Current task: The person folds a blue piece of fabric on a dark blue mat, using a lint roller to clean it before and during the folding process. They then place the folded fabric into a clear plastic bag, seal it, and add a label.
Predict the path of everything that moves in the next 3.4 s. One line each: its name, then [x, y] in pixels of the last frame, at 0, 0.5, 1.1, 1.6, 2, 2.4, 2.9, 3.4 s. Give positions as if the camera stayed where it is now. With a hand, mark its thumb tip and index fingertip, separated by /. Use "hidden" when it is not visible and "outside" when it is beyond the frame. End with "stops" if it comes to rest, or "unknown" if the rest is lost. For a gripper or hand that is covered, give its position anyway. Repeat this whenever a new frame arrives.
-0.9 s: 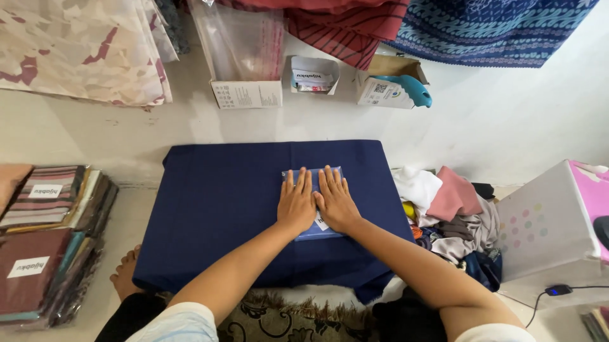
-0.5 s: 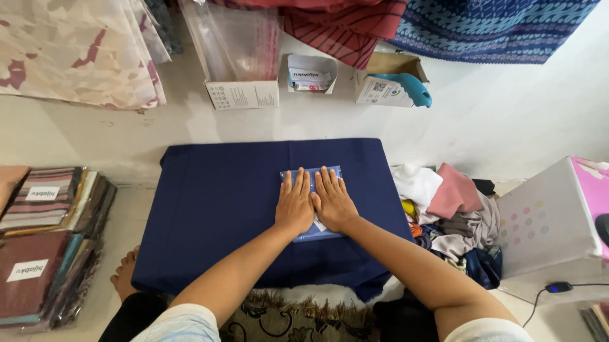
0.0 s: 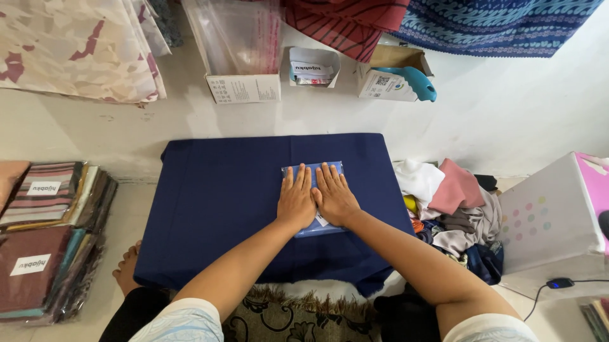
blue folded fabric in clear labeled bag: [315, 199] [315, 199] [324, 203] [313, 207] [242, 196] [6, 188] [20, 260] [30, 254]
left hand: [310, 194]/[307, 170] [311, 195]/[308, 170] [312, 183]/[304, 164] [301, 191]/[297, 180] [225, 180]/[223, 174] outside outside [12, 283]/[6, 284]
right hand: [314, 190]/[319, 170] [315, 190]/[319, 171] [330, 183]/[331, 163] [358, 178]/[352, 163] [351, 179]/[346, 167] [345, 178]/[342, 165] [347, 179]/[344, 169] [351, 178]/[347, 167]

